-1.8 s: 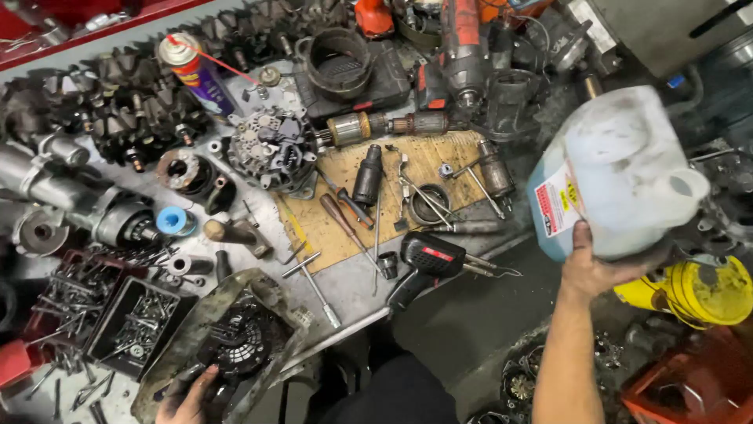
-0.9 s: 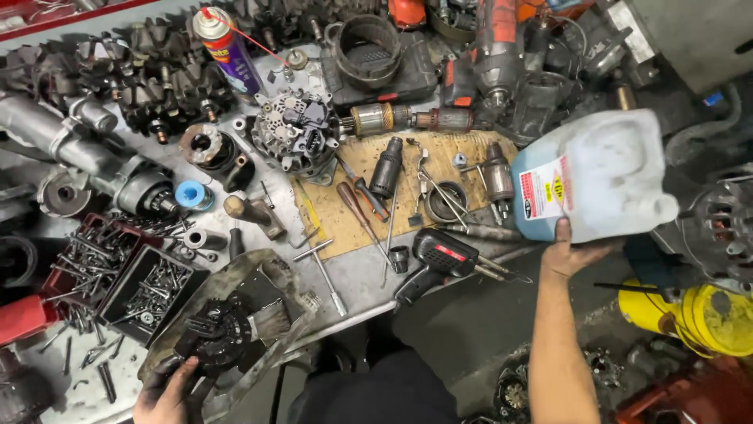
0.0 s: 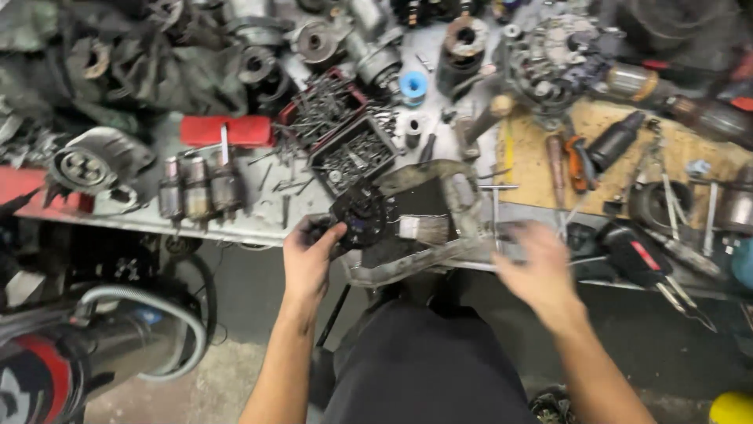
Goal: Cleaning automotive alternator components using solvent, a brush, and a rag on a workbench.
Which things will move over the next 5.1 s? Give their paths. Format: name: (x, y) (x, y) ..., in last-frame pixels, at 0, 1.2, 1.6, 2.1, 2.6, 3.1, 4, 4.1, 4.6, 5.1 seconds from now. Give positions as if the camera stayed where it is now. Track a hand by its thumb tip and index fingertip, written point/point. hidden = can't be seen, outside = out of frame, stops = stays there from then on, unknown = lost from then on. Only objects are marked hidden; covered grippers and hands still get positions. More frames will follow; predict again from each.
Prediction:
black round alternator cover: (362, 217) (344, 226) (384, 236) (384, 237) (391, 234) (385, 230) (374, 233) (373, 230) (380, 220) (376, 231)
blue-handled paintbrush: (406, 226) (477, 215) (467, 232) (468, 233) (438, 243) (452, 253) (439, 270) (465, 268) (478, 252) (474, 255)
left hand: (347, 225)/(333, 221) (332, 232)/(325, 229) (368, 235)/(363, 227) (373, 237)/(369, 228) (381, 228)/(377, 223) (375, 225)/(373, 221) (365, 224)/(365, 219) (366, 220)/(363, 219) (363, 227)/(358, 226) (364, 229)/(364, 224)
right hand: (489, 254)/(506, 230) (459, 218)/(479, 229) (463, 236)/(463, 235) (472, 239)/(474, 238) (434, 247)/(434, 240) (455, 261)/(454, 255) (441, 283)/(439, 273) (464, 280)/(468, 272) (481, 259)/(480, 255) (478, 268)/(476, 260)

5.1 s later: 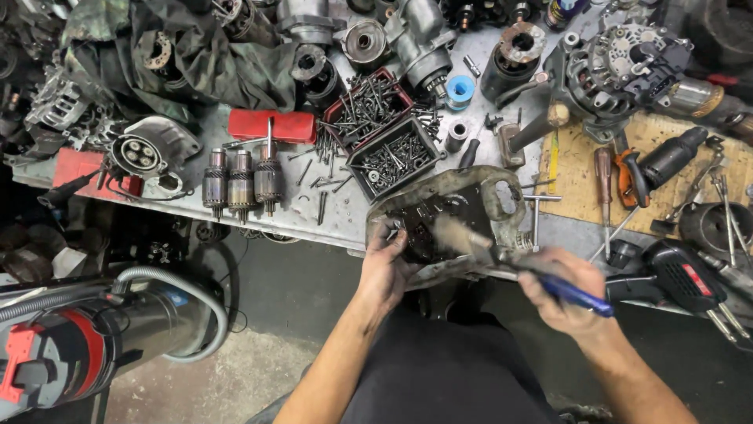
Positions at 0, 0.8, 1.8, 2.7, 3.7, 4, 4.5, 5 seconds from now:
black round alternator cover: (415, 231) (413, 234) (411, 227) (420, 225) (426, 225) (427, 229) stops
blue-handled paintbrush: (515, 263) (492, 268) (490, 258) (513, 269) (519, 277) (490, 256) (536, 231) (529, 224)
left hand: (404, 228)/(403, 223) (397, 227)/(399, 226) (385, 215)/(387, 209) (400, 227)/(400, 214) (400, 226)/(401, 220) (409, 228)/(412, 220) (404, 216)/(406, 213) (398, 214)/(403, 210)
right hand: (523, 275)/(521, 268) (495, 281)/(495, 272) (496, 263)/(494, 262) (512, 278)/(512, 269) (518, 285)/(522, 274) (493, 265)/(496, 253) (539, 227)/(537, 232) (530, 224)/(526, 226)

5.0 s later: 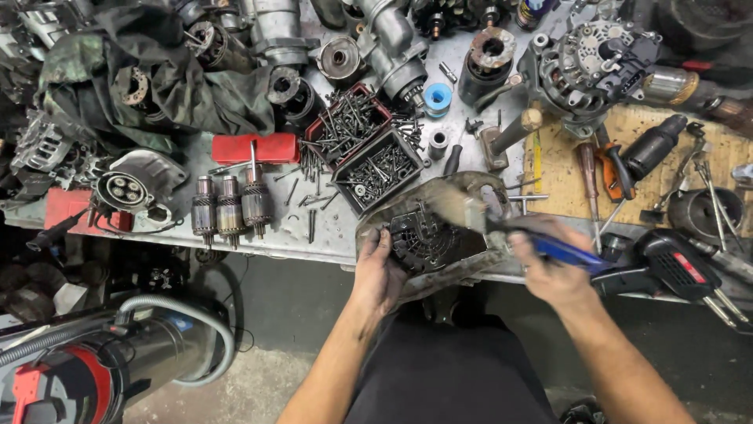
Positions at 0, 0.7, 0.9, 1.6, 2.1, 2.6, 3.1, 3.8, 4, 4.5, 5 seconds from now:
black round alternator cover: (420, 237) (419, 236) (418, 238) (411, 238) (403, 234) (402, 232) (410, 229) (408, 227) (411, 228) (417, 236) (408, 239)
blue-handled paintbrush: (513, 228) (494, 245) (496, 250) (486, 256) (450, 275) (474, 259) (531, 225) (541, 253) (516, 232) (526, 231) (508, 257)
left hand: (385, 228)/(390, 222) (388, 227)/(395, 223) (389, 229)/(393, 225) (384, 238)/(389, 229) (380, 233)/(385, 221) (371, 228)/(374, 222) (373, 233)/(377, 217) (370, 231)/(376, 217) (367, 228)/(381, 217) (375, 232)/(384, 219) (376, 227)/(388, 215)
right hand: (514, 229)/(511, 231) (492, 245)/(491, 247) (499, 247)/(495, 251) (488, 259)/(489, 250) (457, 294)/(455, 281) (474, 270)/(475, 263) (545, 229)/(544, 225) (557, 257)/(559, 246) (523, 230)/(531, 231) (544, 234)/(546, 227) (519, 274)/(514, 257)

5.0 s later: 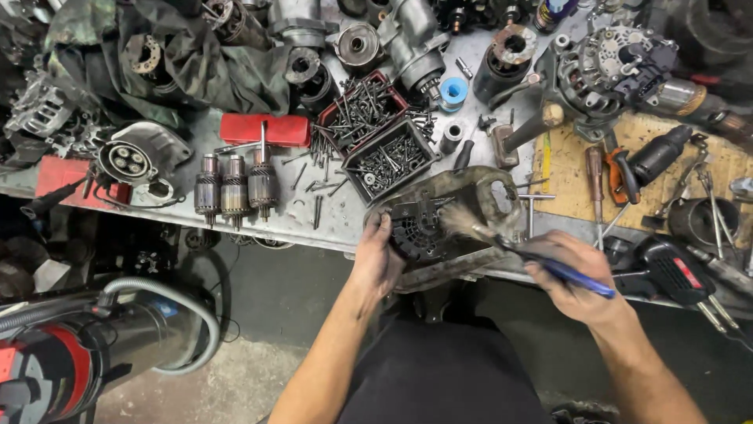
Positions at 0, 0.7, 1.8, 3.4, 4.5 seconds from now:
black round alternator cover: (416, 230) (419, 236) (422, 235) (421, 229) (440, 233)
blue-handled paintbrush: (518, 251) (511, 254) (527, 227) hidden (571, 240)
left hand: (386, 216)/(397, 205) (389, 223)/(398, 212) (394, 223)/(400, 218) (407, 211)/(408, 204) (416, 219)/(422, 215)
right hand: (528, 268)/(524, 251) (523, 272)/(518, 257) (531, 248)/(529, 227) unknown

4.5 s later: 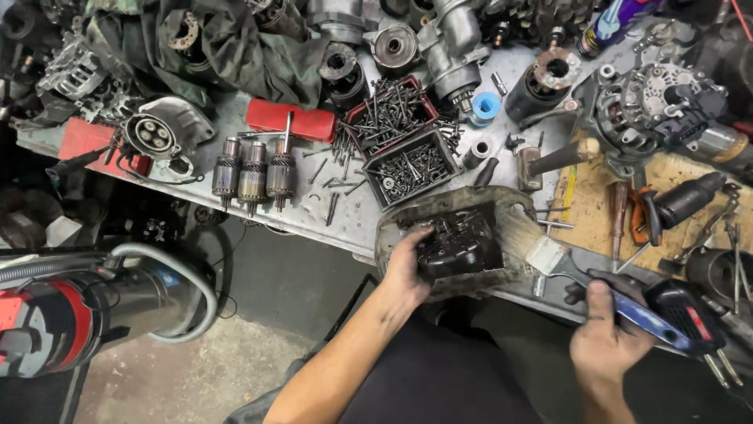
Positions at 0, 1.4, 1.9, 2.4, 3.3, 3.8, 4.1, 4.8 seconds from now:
black round alternator cover: (451, 249) (425, 253) (430, 260) (435, 258) (432, 262) (433, 263) (437, 248) (424, 250)
blue-handled paintbrush: (582, 276) (532, 259) (488, 276) (528, 257) (504, 270) (502, 269) (496, 290) (497, 283)
left hand: (429, 231)/(435, 228) (407, 223)/(430, 227) (423, 219)/(434, 230) (424, 225)/(448, 232) (414, 218)/(438, 230) (425, 223)/(438, 228) (425, 217)/(439, 224) (413, 229)/(435, 238)
right hand: (597, 289)/(604, 280) (533, 258)/(534, 266) (494, 271)/(498, 276) (535, 261)/(541, 253) (507, 273)/(513, 272) (508, 272)/(503, 272) (505, 292)/(503, 290) (517, 302)/(511, 278)

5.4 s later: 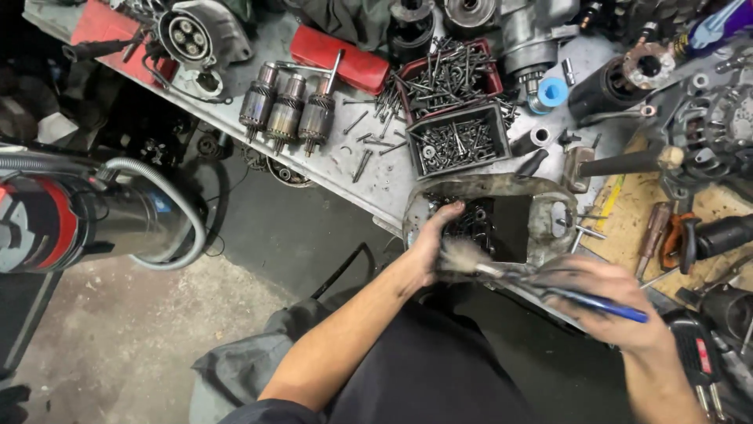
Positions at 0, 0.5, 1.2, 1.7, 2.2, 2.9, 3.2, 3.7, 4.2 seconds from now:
black round alternator cover: (466, 230) (465, 230) (479, 224) (479, 231) (487, 229) (470, 212) (468, 211) (467, 212) (479, 208)
blue-handled paintbrush: (529, 280) (537, 278) (574, 253) (591, 243) (588, 238) (591, 273) (571, 295) (583, 221) (561, 298)
left hand: (455, 206)/(469, 208) (451, 199)/(463, 207) (471, 222)/(476, 212) (488, 249)/(472, 205) (489, 256)/(477, 206) (478, 224)/(472, 210) (459, 203)/(461, 201) (479, 215)/(465, 202) (468, 193)/(475, 204)
right hand: (553, 307)/(545, 282) (561, 303)/(550, 282) (598, 262)/(605, 251) (602, 248)/(609, 232) (611, 243)/(615, 234) (607, 280)/(614, 271) (589, 298)/(591, 290) (601, 224)/(607, 216) (572, 308)/(578, 301)

